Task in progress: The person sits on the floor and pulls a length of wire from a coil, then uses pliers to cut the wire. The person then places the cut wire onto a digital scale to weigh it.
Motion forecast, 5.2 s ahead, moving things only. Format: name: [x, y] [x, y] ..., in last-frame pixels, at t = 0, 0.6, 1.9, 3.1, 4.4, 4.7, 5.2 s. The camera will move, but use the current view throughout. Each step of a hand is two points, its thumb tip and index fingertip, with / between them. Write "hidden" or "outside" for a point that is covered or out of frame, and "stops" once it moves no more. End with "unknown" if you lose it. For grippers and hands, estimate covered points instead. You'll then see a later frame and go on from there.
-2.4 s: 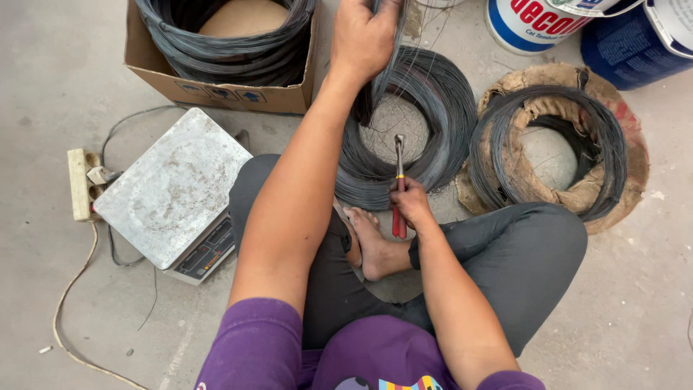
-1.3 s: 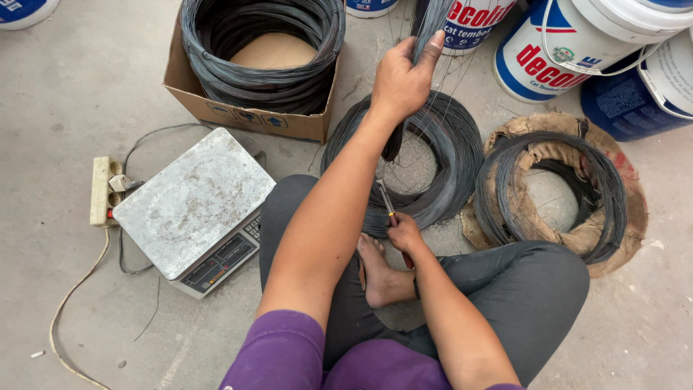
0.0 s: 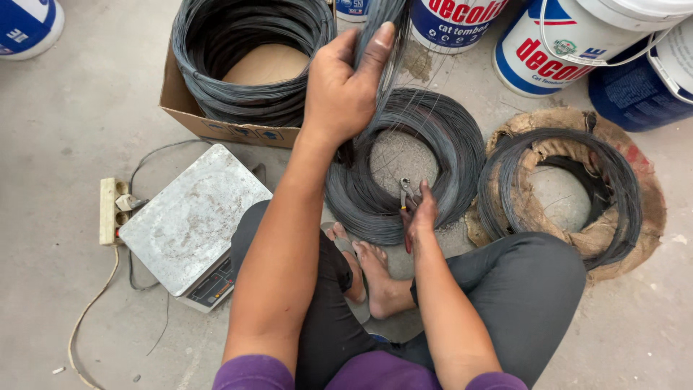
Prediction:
small coil of dark wire: [374, 70] [264, 132] [114, 206] [150, 213] [123, 177] [123, 173] [123, 184]
left hand: [389, 32]/[372, 67] [213, 299]/[235, 339] [148, 262]/[175, 268] [108, 243]/[95, 228] [53, 299]/[33, 260] [55, 278]/[20, 254] [18, 244]/[10, 252]
right hand: [425, 182]/[421, 187] [247, 191]/[255, 179] [156, 146]/[182, 154] [172, 182]/[182, 167] [194, 69]/[226, 86] [196, 83]/[224, 96] [215, 154]/[214, 125]

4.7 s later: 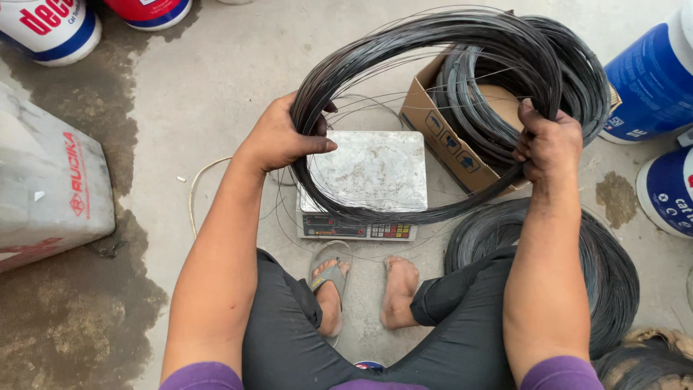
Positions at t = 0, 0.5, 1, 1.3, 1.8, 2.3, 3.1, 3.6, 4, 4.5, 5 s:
small coil of dark wire: [426, 117] [410, 122] [394, 157] [390, 186] [447, 106] [435, 109] [358, 175] [365, 178] stops
left hand: [333, 148]/[331, 115] [345, 111]/[332, 110] [383, 163]/[374, 148] [370, 178]/[367, 155] [295, 172]/[298, 72] [355, 119]/[273, 44] [306, 157]/[284, 150] [314, 168]/[295, 167] [320, 174]/[292, 173] [313, 171]/[288, 177] [299, 159]/[289, 163]
right hand: [522, 98]/[533, 123] [467, 150]/[482, 129] [407, 170]/[434, 76] [432, 155]/[433, 152] [578, 98]/[589, 140] [536, 90]/[540, 132] [415, 156]/[426, 158] [412, 161]/[433, 156] [401, 159]/[436, 158] [405, 166]/[435, 165] [405, 172]/[434, 167]

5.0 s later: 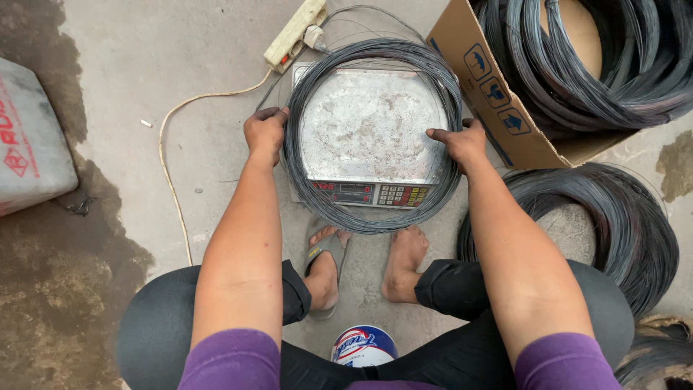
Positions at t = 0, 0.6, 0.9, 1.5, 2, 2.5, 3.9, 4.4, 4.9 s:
small coil of dark wire: [374, 135] [374, 135] [374, 135] [381, 132] [382, 88] [406, 118] [387, 159] [407, 184] [418, 97]
left hand: [288, 108]/[277, 110] [297, 117]/[278, 116] [297, 117]/[277, 115] [300, 124]/[282, 111] [285, 98]/[268, 90] [297, 91]/[281, 91] [350, 159]/[346, 122] [340, 157]/[351, 102] [262, 137]/[174, 34]
right hand: [428, 131]/[465, 123] [430, 131]/[469, 123] [430, 130]/[469, 122] [458, 127]/[472, 123] [488, 63]/[491, 79] [530, 118]/[567, 139] [443, 129]/[467, 100] [465, 152]/[481, 151] [532, 119]/[568, 135]

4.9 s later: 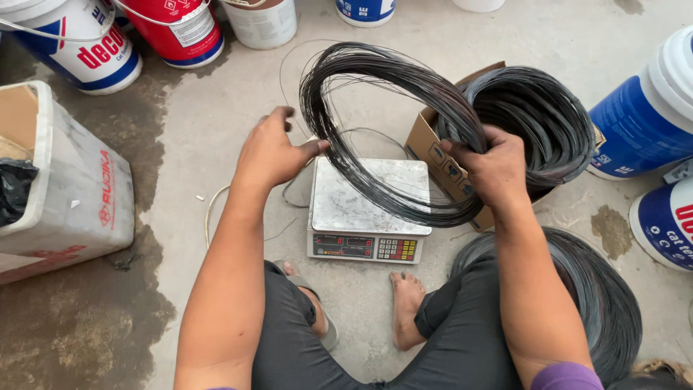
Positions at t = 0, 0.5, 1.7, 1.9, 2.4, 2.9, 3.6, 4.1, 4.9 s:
small coil of dark wire: [393, 135] [369, 162] [374, 168] [382, 174] [365, 182] [379, 193] [385, 185] [369, 174] [368, 128]
left hand: [326, 147]/[293, 112] [393, 110]/[377, 124] [312, 176]/[286, 175] [313, 192]/[293, 190] [296, 195]/[252, 115] [363, 180]/[357, 171] [366, 158]/[345, 165] [336, 125]/[324, 158] [255, 90]/[263, 129]
right hand: [441, 141]/[458, 146] [388, 175]/[399, 177] [422, 151]/[511, 99] [440, 158]/[518, 91] [424, 166]/[433, 167] [422, 174]/[432, 175] [439, 171]/[456, 132] [454, 154]/[460, 144] [481, 163]/[496, 111]

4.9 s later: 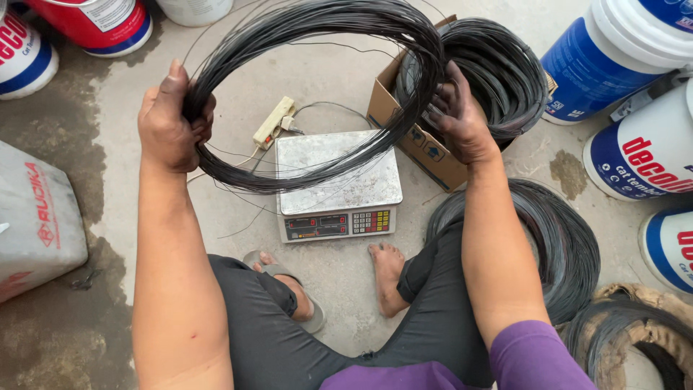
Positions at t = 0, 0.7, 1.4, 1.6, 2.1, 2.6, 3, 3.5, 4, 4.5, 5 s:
small coil of dark wire: [316, 95] [315, 88] [324, 99] [329, 102] [340, 136] [336, 170] [341, 177] [344, 172] [335, 152] [335, 153] [341, 171]
left hand: [178, 64]/[199, 109] [153, 59]/[203, 114] [200, 82]/[199, 123] [211, 84]/[211, 123] [301, 108]/[282, 134] [326, 113]/[317, 157] [374, 152]/[343, 167] [376, 161]/[348, 150] [344, 117]/[322, 125] [342, 117]/[323, 112] [362, 163]/[346, 142]
right hand: [438, 120]/[447, 65] [461, 112]/[474, 52] [455, 82]/[460, 80] [467, 77]/[469, 80] [419, 104]/[425, 70] [367, 122]/[371, 121] [386, 114]/[391, 112] [388, 114]/[388, 110] [338, 150]/[365, 100] [336, 165]/[332, 164] [367, 118]/[366, 126]

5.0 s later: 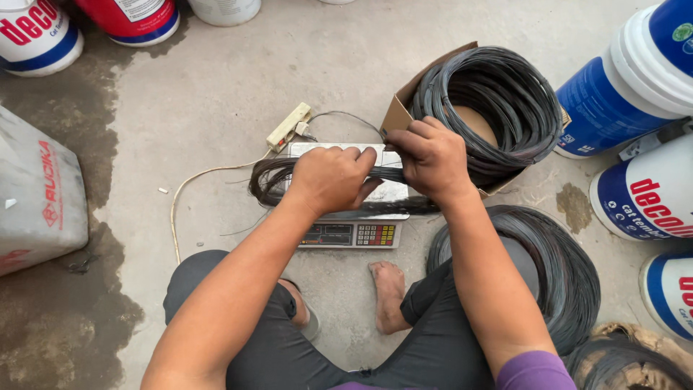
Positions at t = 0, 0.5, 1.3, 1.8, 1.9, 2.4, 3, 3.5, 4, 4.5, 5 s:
small coil of dark wire: [357, 186] [361, 181] [355, 190] [340, 186] [339, 179] [337, 199] [345, 194] [352, 214] [356, 202] [349, 207] [347, 206]
left hand: [379, 181]/[365, 158] [383, 172]/[375, 162] [379, 188]/[379, 151] [352, 157]/[341, 143] [347, 152]/[339, 138] [359, 191]/[360, 152] [359, 163]/[348, 147] [377, 198]/[371, 163] [377, 174]/[367, 158] [375, 186]/[367, 163] [369, 175]/[361, 159]
right hand: [390, 136]/[388, 145] [395, 132]/[400, 131] [392, 153]/[391, 150] [369, 207]/[361, 192] [343, 194]/[354, 149] [361, 146]/[361, 141] [368, 200]/[367, 185] [376, 160]/[376, 162] [398, 177]/[396, 172] [378, 159]/[379, 161] [421, 154]/[420, 150]

